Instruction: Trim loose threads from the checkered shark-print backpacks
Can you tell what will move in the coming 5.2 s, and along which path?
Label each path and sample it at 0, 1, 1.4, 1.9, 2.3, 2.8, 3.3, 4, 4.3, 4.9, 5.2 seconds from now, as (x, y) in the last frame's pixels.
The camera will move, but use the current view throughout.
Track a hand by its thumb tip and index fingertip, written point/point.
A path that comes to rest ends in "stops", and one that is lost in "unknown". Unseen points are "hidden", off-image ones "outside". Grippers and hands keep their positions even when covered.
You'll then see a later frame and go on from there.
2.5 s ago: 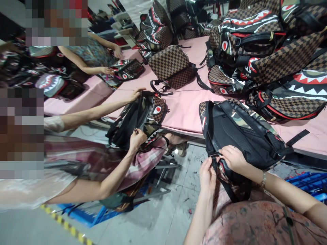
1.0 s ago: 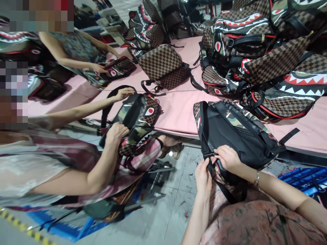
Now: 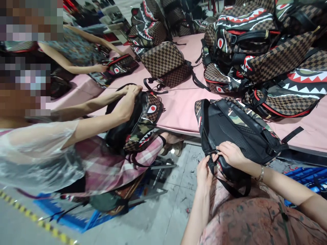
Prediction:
red-handled thread snips: (215, 151) (214, 154) (239, 155) (224, 159) (236, 165) (237, 157) (234, 154) (235, 150) (234, 152) (226, 154) (226, 154)
left hand: (210, 156)/(211, 156) (211, 158)/(210, 155) (208, 159)/(210, 155) (199, 182)/(195, 169) unknown
right hand: (219, 151)/(217, 152) (212, 153)/(211, 156) (224, 144)/(227, 150) (210, 148)/(211, 149) (222, 155)/(223, 156) (233, 158)/(229, 154) (228, 157)/(225, 155) (220, 146)/(226, 147) (224, 144)/(223, 141) (229, 155)/(227, 151) (230, 154)/(227, 151)

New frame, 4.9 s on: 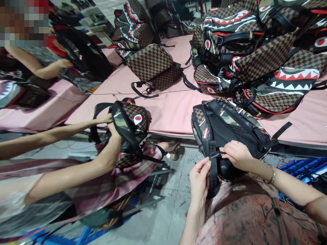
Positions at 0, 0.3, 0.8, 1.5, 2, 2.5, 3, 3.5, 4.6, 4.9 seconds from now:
checkered shark-print backpack: (229, 135) (229, 135) (230, 138) (229, 142) (225, 142) (225, 140) (226, 140) (226, 141) (222, 144) (223, 145)
red-handled thread snips: (219, 154) (219, 155) (235, 153) (219, 128) (224, 140) (225, 151) (225, 153) (222, 151) (213, 131) (202, 128)
left hand: (211, 162)/(210, 158) (211, 163)/(211, 158) (179, 167)/(189, 168) (208, 143)/(207, 139) (202, 145)/(200, 136) (205, 143)/(202, 134) (206, 144)/(203, 134) (207, 144)/(203, 134) (200, 150)/(198, 137) (198, 150)/(195, 136)
right hand: (222, 155)/(219, 152) (222, 155)/(220, 152) (229, 147)/(226, 147) (213, 116)/(214, 121) (216, 131)/(216, 132) (215, 138)/(218, 140) (215, 139)/(217, 141) (212, 138)/(214, 138) (203, 127)/(205, 128) (204, 126)/(204, 127)

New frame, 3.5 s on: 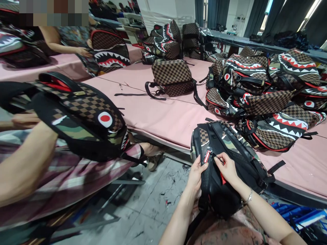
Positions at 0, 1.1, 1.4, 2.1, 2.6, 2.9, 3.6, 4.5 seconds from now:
red-handled thread snips: (222, 176) (218, 152) (207, 146) stops
left hand: (210, 164)/(206, 153) (202, 169)/(201, 154) (200, 169)/(197, 153) (199, 168)/(197, 152) (199, 167)/(198, 151) (199, 166)/(198, 150) stops
right hand: (216, 159)/(217, 160) (210, 146)/(210, 148) (209, 145)/(209, 146) stops

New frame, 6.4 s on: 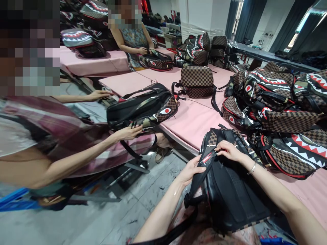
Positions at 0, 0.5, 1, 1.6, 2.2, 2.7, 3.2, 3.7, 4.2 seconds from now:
red-handled thread snips: (216, 153) (211, 156) (219, 156) (224, 162) (227, 161) (221, 181) (223, 183) (215, 157) (214, 154)
left hand: (207, 170)/(210, 155) (208, 170)/(212, 155) (213, 168)/(215, 153) (221, 167)/(220, 152) (219, 165)/(212, 151) (196, 158)/(197, 160) (198, 168)/(198, 165) (204, 173)/(202, 163) (204, 173)/(202, 160)
right hand: (217, 154)/(216, 152) (214, 158)/(213, 156) (223, 157)/(221, 155) (228, 165)/(226, 162) (231, 162)/(229, 160) (213, 165)/(215, 171) (213, 167)/(214, 173) (219, 156)/(220, 157) (214, 158)/(214, 158)

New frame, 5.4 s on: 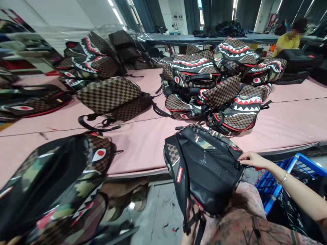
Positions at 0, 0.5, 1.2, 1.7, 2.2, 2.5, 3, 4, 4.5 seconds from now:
checkered shark-print backpack: (204, 168) (199, 171) (191, 172) (192, 170) (191, 168) (191, 168) (191, 169) (188, 169) (190, 168)
red-handled thread snips: (238, 163) (235, 178) (217, 167) (205, 163) (215, 179) (215, 183) (211, 179) (207, 170) (217, 181)
right hand: (239, 163)/(238, 163) (222, 174)/(217, 167) (210, 164)/(210, 160) (204, 168)/(206, 164) (207, 184)/(209, 184) (203, 195)/(202, 191) (203, 187)/(202, 182) (205, 178)/(206, 174) (210, 195)/(208, 185)

